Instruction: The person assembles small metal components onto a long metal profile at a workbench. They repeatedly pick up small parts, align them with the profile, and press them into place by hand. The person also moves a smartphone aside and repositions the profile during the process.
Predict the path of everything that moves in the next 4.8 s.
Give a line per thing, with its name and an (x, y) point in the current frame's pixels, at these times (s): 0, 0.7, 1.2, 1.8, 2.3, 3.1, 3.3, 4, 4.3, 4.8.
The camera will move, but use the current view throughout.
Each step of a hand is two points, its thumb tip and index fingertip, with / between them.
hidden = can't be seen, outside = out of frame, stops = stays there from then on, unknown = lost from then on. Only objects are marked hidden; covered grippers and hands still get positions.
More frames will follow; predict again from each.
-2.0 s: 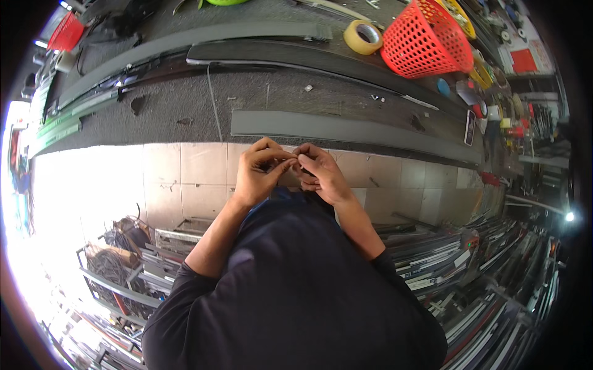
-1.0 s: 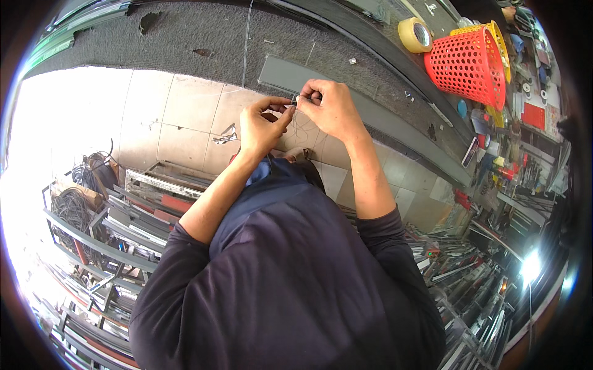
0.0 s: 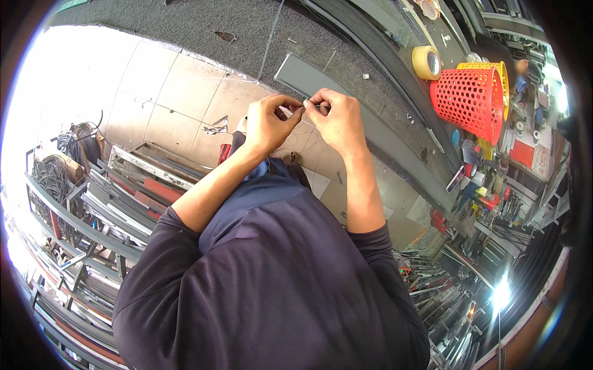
small silver metal clip: (366, 76) (366, 76) (366, 76) (366, 76) (366, 76) (366, 76) (366, 76) (366, 76) (362, 72) (356, 65)
thin gray cord: hidden (292, 115) hidden hidden (334, 45) (316, 54) (312, 56) (363, 79) (348, 82) (348, 78)
thin metal needle tool: hidden hidden hidden hidden (412, 26) (390, 99) stops
small black plastic end piece: (304, 105) hidden hidden (292, 104) (289, 101) (289, 96) (288, 95) hidden hidden hidden
left hand: (301, 111)/(298, 104) (293, 154)/(289, 152) (295, 119)/(291, 121) (283, 108)/(287, 102) (285, 103)/(284, 99) (287, 98)/(285, 94) (286, 97)/(283, 94) (337, 70)/(346, 64) (342, 71)/(354, 69) (348, 65)/(351, 64)
right hand: (306, 105)/(313, 104) (295, 137)/(299, 137) (300, 132)/(302, 131) (313, 57)/(320, 59) (434, 17)/(426, 20) (296, 55)/(302, 59) (328, 47)/(324, 49) (372, 89)/(367, 87) (362, 90)/(358, 89) (364, 82)/(368, 85)

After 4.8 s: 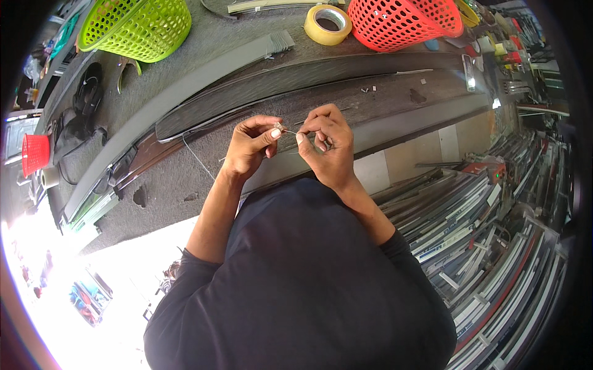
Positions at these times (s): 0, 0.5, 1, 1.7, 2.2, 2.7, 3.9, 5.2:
small silver metal clip: (279, 127) (274, 133) (277, 133) (278, 131) (277, 129) (267, 119) (272, 124) (251, 112)
thin gray cord: (290, 132) (285, 134) (285, 136) (287, 132) (288, 136) (305, 133) stops
thin metal needle tool: (333, 116) (333, 116) (333, 116) (333, 116) (333, 116) (310, 119) (290, 129) (337, 99)
left hand: (276, 131)/(279, 123) (265, 136)/(276, 125) (268, 134)/(282, 127) (270, 136)/(281, 126) (270, 133)/(281, 125) (258, 121)/(270, 112) (263, 125)/(273, 119) (242, 115)/(253, 107)
right hand: (297, 136)/(301, 135) (288, 140)/(293, 135) (287, 139)/(292, 134) (289, 140)/(295, 136) (291, 135)/(295, 134) (324, 120)/(323, 109) (306, 135)/(299, 127) (347, 99)/(348, 94)

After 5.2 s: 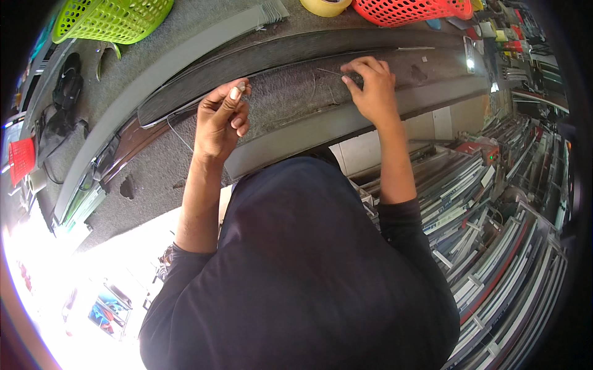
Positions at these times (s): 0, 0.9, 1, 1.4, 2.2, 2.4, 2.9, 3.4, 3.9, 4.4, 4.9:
small silver metal clip: (242, 88) (260, 91) (259, 91) (263, 96) (268, 96) (268, 95) (275, 101) (272, 109) (268, 124) hidden hidden
thin gray cord: (312, 88) (272, 91) (271, 92) (268, 97) (272, 99) (273, 99) (276, 100) (273, 98) (284, 96) (289, 101) (298, 103)
left hand: (232, 92)/(244, 83) (247, 93)/(263, 83) (246, 93)/(263, 84) (251, 94)/(265, 86) (256, 99)/(267, 90) (258, 99)/(268, 89) (270, 104)/(271, 97) (267, 100)/(268, 93) (276, 100)/(276, 99) (279, 117)/(278, 115) (287, 112)/(285, 97)
right hand: (346, 74)/(348, 68) (281, 96)/(289, 84) (278, 98)/(287, 83) (271, 103)/(283, 87) (273, 99)/(284, 89) (272, 101)/(282, 89) (277, 107)/(283, 92) (278, 110)/(279, 95) (291, 95)/(293, 91) (295, 88)/(303, 87) (301, 91)/(308, 90)

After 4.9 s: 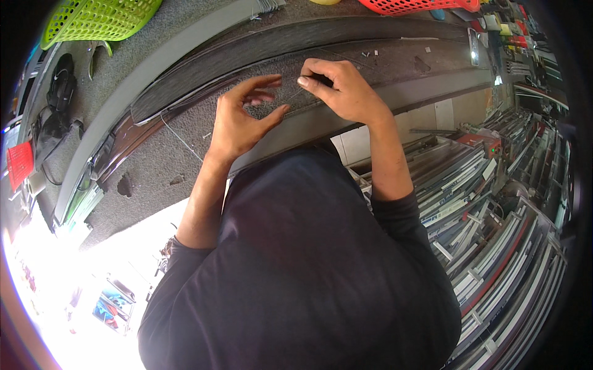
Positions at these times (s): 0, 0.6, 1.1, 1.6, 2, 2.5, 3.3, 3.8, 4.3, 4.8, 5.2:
small silver metal clip: hidden hidden (253, 129) (238, 115) (251, 128) (252, 127) hidden hidden hidden hidden hidden
thin gray cord: (296, 94) (297, 103) (263, 115) (269, 100) (264, 103) (266, 103) (271, 106) (265, 108) (269, 109) (279, 109) (274, 97)
left hand: (285, 104)/(282, 88) (287, 110)/(287, 104) (266, 105)/(269, 104) (264, 106)/(264, 99) (262, 107)/(263, 106) (263, 108)/(262, 108) (266, 113)/(263, 105) (262, 109)/(262, 111) (266, 112)/(265, 114) (268, 111)/(266, 108) (262, 103)/(260, 102)
right hand: (299, 82)/(306, 81) (303, 101)/(311, 101) (275, 87)/(279, 86) (269, 101)/(275, 98) (270, 105)/(269, 97) (267, 109)/(272, 102) (276, 113)/(279, 104) (271, 112)/(272, 104) (274, 113)/(277, 107) (288, 117)/(294, 110) (286, 94)/(286, 96)

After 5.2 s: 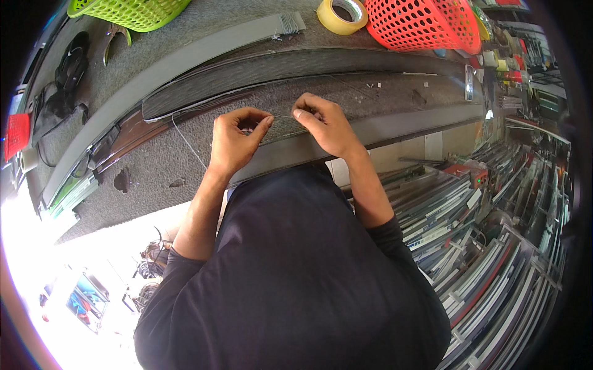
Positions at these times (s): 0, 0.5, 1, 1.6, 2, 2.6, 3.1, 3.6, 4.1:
thin gray cord: (283, 116) (278, 116) (281, 121) (284, 127) (283, 132) (284, 127) stops
left hand: (271, 120)/(268, 118) (265, 119)/(263, 118) (269, 129)/(265, 127) (276, 130)/(278, 131) (277, 113)/(278, 111) (281, 130)/(279, 122) (283, 124)/(284, 125) (276, 128)/(274, 131) (278, 131)/(276, 125)
right hand: (295, 115)/(294, 117) (290, 118)/(293, 114) (287, 115)/(293, 112) (284, 115)/(290, 123) (280, 119)/(285, 121) (284, 117)/(290, 120) (288, 123)/(287, 120) (285, 130)/(287, 126) (284, 133)/(291, 126)

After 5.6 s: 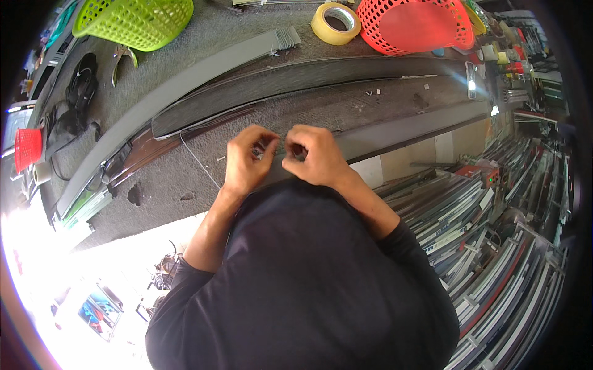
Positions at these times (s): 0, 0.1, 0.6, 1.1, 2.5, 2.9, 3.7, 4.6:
thin gray cord: (281, 148) (264, 141) (258, 128) hidden hidden hidden hidden hidden
small black plastic end piece: hidden hidden hidden hidden (269, 171) (270, 170) (268, 156) hidden
long gray metal profile: (378, 136) (378, 136) (378, 136) (378, 136) (362, 136) (363, 135) (386, 130) (379, 120)
left hand: (275, 139)/(273, 134) (264, 130)/(259, 122) (244, 191)/(244, 191) (269, 213)/(278, 207) (255, 182)/(258, 177) (258, 179)/(261, 176) (256, 159)/(251, 151) (263, 149)/(257, 147)
right hand: (285, 154)/(291, 149) (287, 149)/(292, 145) (295, 196)/(293, 181) (290, 225)/(290, 218) (276, 173)/(281, 165) (278, 172)/(278, 164) (279, 164)/(276, 157) (279, 149)/(277, 142)

